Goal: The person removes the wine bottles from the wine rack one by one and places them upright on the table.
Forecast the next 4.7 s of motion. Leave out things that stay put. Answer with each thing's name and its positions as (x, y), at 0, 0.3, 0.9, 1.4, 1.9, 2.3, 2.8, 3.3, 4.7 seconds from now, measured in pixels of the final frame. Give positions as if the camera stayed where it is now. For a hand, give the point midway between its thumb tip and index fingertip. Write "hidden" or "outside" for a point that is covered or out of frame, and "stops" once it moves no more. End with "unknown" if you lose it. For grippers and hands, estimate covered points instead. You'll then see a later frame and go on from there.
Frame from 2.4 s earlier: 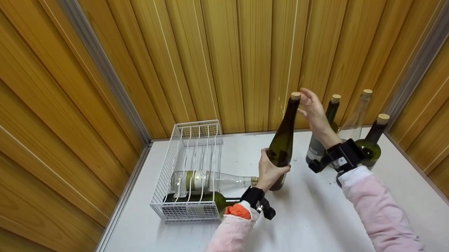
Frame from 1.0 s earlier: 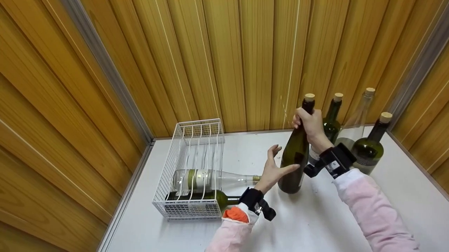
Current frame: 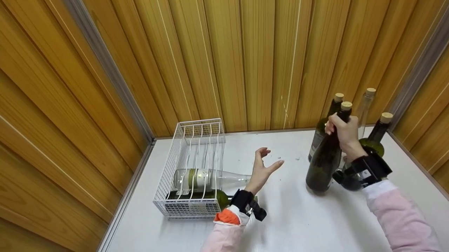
dark olive-green tapered wine bottle: (327, 154) (332, 155) (338, 155) stops
left hand: (278, 157) (279, 159) (280, 161) (280, 162) (281, 159) (282, 156) (278, 151) (256, 139) (167, 189)
right hand: (334, 123) (341, 124) (348, 126) (347, 126) (347, 116) (363, 101) (315, 118) (283, 146) (276, 162)

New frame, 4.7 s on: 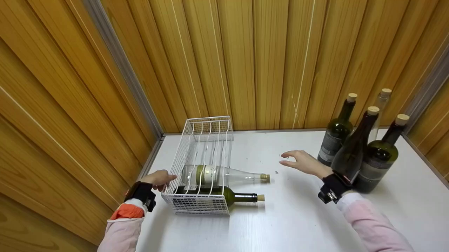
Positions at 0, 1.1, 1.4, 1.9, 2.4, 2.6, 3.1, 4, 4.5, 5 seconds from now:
clear wine bottle with white and green label: (225, 176) (225, 176) (225, 176) (225, 175) (225, 175) (226, 175) (228, 175) (262, 165) (275, 158) (281, 151)
right hand: (284, 162) (253, 172) (252, 175) (249, 178) (246, 182) (247, 183) (253, 184) (289, 170) (305, 160) (310, 145)

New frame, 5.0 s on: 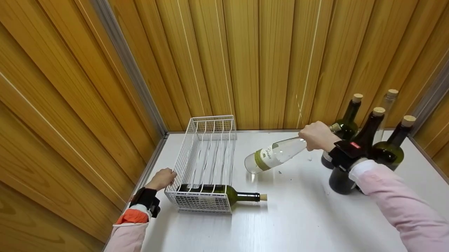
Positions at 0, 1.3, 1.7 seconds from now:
clear wine bottle with white and green label: (284, 150) (294, 151) hidden
left hand: (177, 180) (179, 159) unknown

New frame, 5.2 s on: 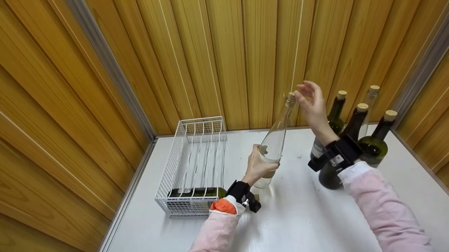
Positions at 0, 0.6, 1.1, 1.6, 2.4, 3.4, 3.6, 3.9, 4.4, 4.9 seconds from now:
clear wine bottle with white and green label: (273, 145) (276, 148) (280, 151) (279, 151) (285, 152) (307, 162) (315, 166) (328, 171) (353, 175) (370, 177)
left hand: (275, 158) (281, 161) (284, 165) (284, 165) (286, 161) (268, 161) stops
right hand: (303, 90) (287, 107) (279, 110) (275, 114) (285, 118) (310, 129) (320, 133) (335, 138) (363, 142) (383, 145)

